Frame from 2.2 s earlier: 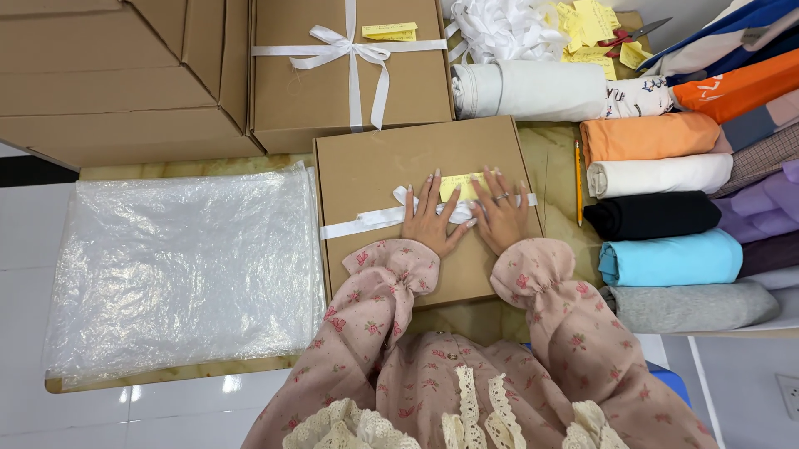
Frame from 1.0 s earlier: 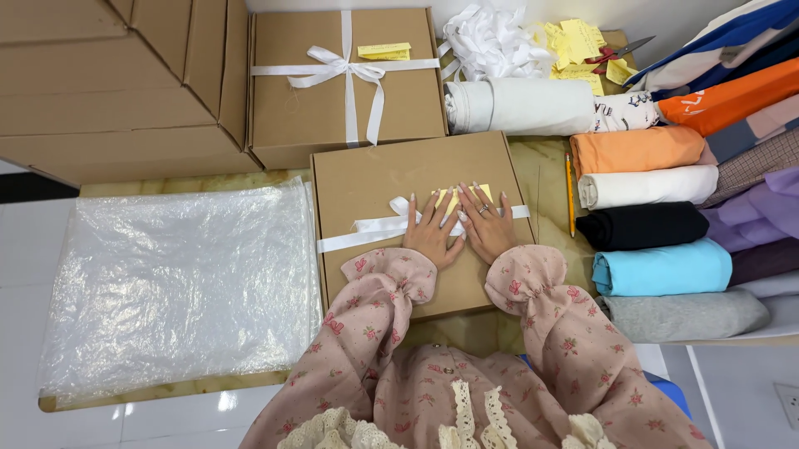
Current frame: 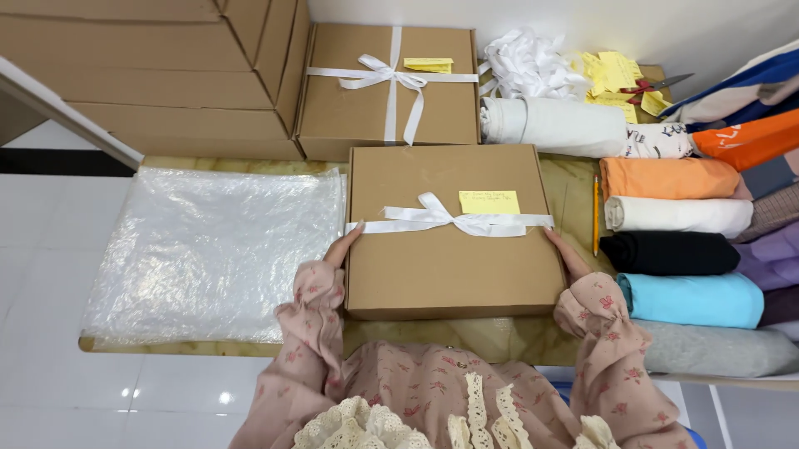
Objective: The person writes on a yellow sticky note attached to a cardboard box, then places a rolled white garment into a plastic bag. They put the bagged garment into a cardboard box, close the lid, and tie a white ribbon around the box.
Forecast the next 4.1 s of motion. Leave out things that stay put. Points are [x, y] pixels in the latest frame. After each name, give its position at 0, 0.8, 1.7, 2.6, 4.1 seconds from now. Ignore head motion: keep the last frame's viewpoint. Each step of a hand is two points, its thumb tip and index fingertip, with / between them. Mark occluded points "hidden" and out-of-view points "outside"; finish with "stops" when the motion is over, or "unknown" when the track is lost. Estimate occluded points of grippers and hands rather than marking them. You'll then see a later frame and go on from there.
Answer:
cardboard box with single white ribbon band and yellow note: [451, 228] [452, 157] [401, 52] [394, 42] [395, 57]
left hand: [382, 215]/[374, 235] [324, 151]/[352, 165] [291, 116]/[309, 121] [340, 80]/[340, 128] [353, 123]/[353, 155]
right hand: [525, 219]/[536, 226] [562, 183]/[553, 181] [489, 52]/[482, 66] [468, 96]/[497, 80] [476, 125]/[495, 134]

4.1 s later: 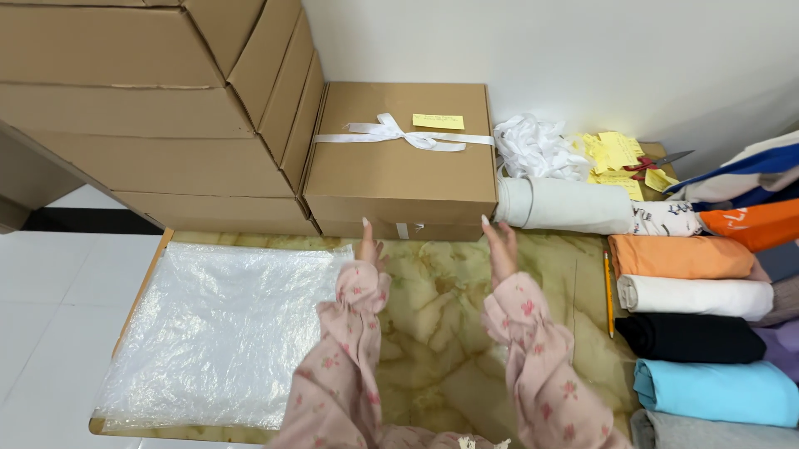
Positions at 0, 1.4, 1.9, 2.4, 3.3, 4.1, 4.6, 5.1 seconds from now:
clear plastic zip bag: [231, 334] [231, 334] [231, 334] [237, 335] [254, 330] [370, 327] [395, 327] [385, 331]
left hand: [367, 214]/[367, 237] [412, 375]/[414, 373] [358, 333]/[346, 324] [362, 330]/[347, 317] [359, 319]/[345, 306] [459, 300]/[462, 303] [466, 290]/[467, 300] [474, 336]/[469, 338]
right hand: [483, 218]/[502, 221] [550, 391]/[549, 380] [517, 384]/[519, 376] [429, 360]/[431, 355] [402, 345]/[400, 340] [468, 309]/[465, 296] [475, 301]/[465, 291] [471, 307]/[471, 300]

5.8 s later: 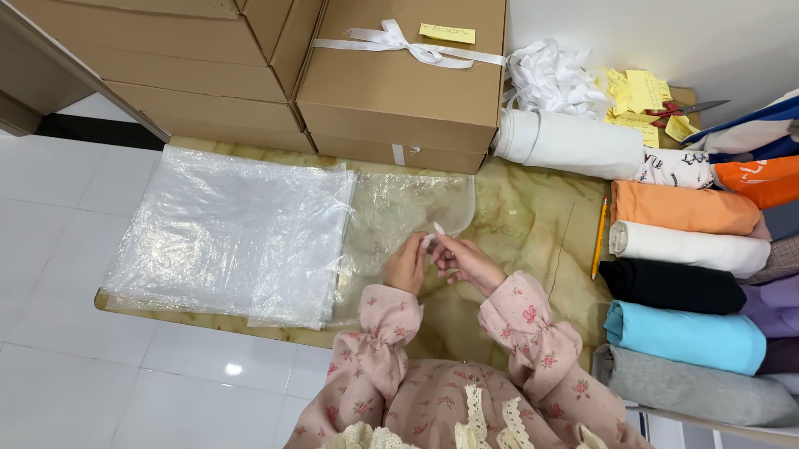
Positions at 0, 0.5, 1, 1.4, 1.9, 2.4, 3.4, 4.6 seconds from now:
clear plastic zip bag: [365, 247] [367, 244] [365, 245] [371, 251] [365, 253] [373, 253] [377, 252] [384, 252]
left hand: [424, 242]/[432, 238] [445, 243]/[440, 246] [432, 251]/[437, 254] [343, 245]/[357, 248] [440, 240]/[447, 252] [452, 241]/[447, 251] [435, 246]/[436, 228] [438, 237]/[438, 245]
right hand: [437, 232]/[434, 258] [445, 236]/[452, 247] [440, 244]/[439, 251] [495, 202]/[491, 210] [451, 235]/[452, 229] [454, 254]/[455, 252] [537, 200]/[526, 204] [578, 135]/[559, 151]

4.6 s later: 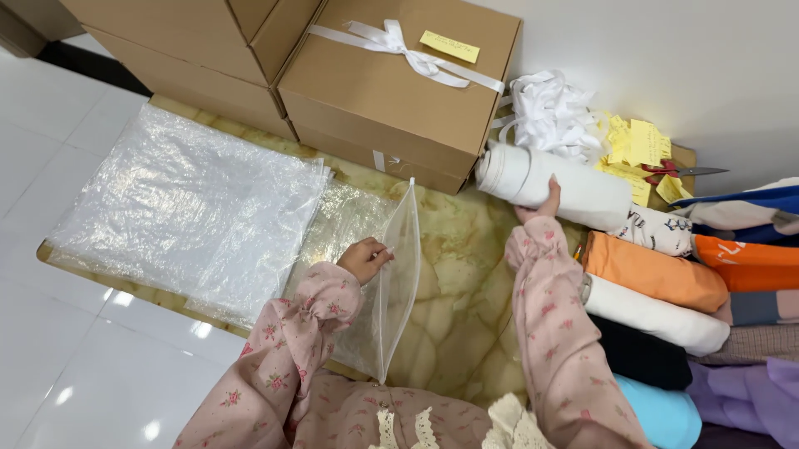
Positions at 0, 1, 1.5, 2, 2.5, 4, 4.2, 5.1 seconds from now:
clear plastic zip bag: [331, 256] [325, 258] [320, 260] [320, 259] [322, 261] [321, 254] [322, 254] [312, 254]
large rolled white garment: [554, 187] [493, 303] [458, 346] [445, 340] [449, 330] [390, 284] [384, 285] [368, 259]
left hand: [389, 250]/[390, 258] [416, 272]/[411, 266] [423, 291]/[407, 270] [398, 280]/[390, 274] [399, 272]/[385, 266] [405, 336]/[385, 316] [399, 337]/[396, 320] [398, 339]/[392, 332]
right hand: [555, 174]/[537, 185] [519, 302]/[513, 288] [464, 344]/[481, 291] [441, 335]/[461, 287] [444, 331]/[465, 282] [433, 320]/[449, 303] [432, 320]/[447, 302] [415, 307]/[427, 298]

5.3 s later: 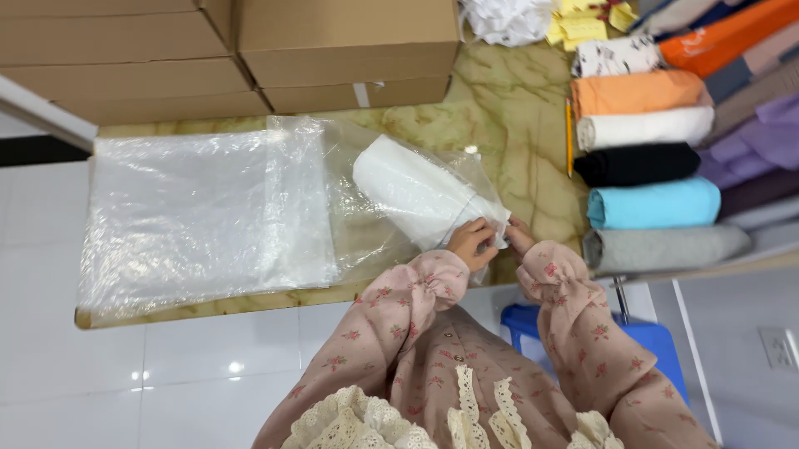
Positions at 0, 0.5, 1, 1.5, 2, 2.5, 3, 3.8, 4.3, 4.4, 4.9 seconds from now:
clear plastic zip bag: [375, 197] [434, 209] [448, 207] [439, 199] [438, 190] [432, 201] [430, 201] [446, 205] [452, 205] [459, 203] [442, 201]
large rolled white garment: [427, 196] [492, 213] [512, 217] [488, 218] [469, 208] [416, 197] [380, 196] [392, 202] [389, 200] [395, 197] [398, 194]
left hand: [497, 248]/[488, 245] [553, 276]/[545, 274] [520, 277]/[513, 269] [470, 276]/[471, 285] [461, 279]/[463, 279] [465, 288]/[471, 302] [470, 291]/[473, 305] [430, 256]/[429, 259] [426, 252]/[427, 245] [425, 246]/[423, 240] [425, 245]/[417, 256]
right hand: [489, 225]/[493, 216] [549, 250]/[555, 242] [542, 252]/[547, 238] [517, 251]/[518, 235] [488, 229]/[484, 225] [446, 219]/[452, 208] [388, 232]/[405, 225] [566, 211]/[522, 224] [505, 258]/[506, 256] [509, 257]/[511, 256] [553, 219]/[548, 219]

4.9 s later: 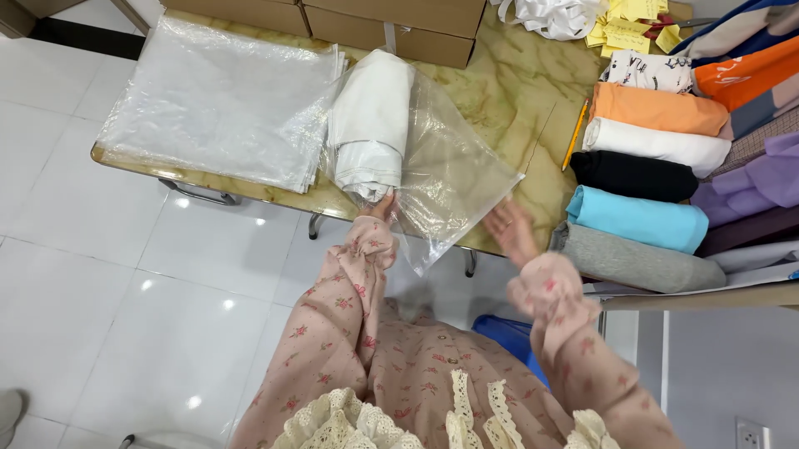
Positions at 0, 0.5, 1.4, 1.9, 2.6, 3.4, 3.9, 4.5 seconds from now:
clear plastic zip bag: [418, 156] [418, 158] [403, 184] [399, 184] [412, 174] [410, 175] [411, 192] [414, 192]
large rolled white garment: [371, 125] [371, 125] [388, 137] [388, 137] [388, 137] [388, 137] [396, 171] [394, 177]
left hand: [389, 190]/[382, 202] [384, 206]/[332, 207] [510, 232]/[515, 253] [505, 230]/[512, 246] [380, 245]/[385, 252] [345, 208]/[339, 211] [343, 239]/[337, 241] [339, 228]/[341, 239]
right hand: [506, 194]/[508, 200] [527, 171]/[532, 174] [494, 235]/[503, 247] [495, 236]/[497, 246] [521, 226]/[534, 240] [487, 181]/[488, 186] [497, 220]/[495, 226] [494, 190]/[495, 197]

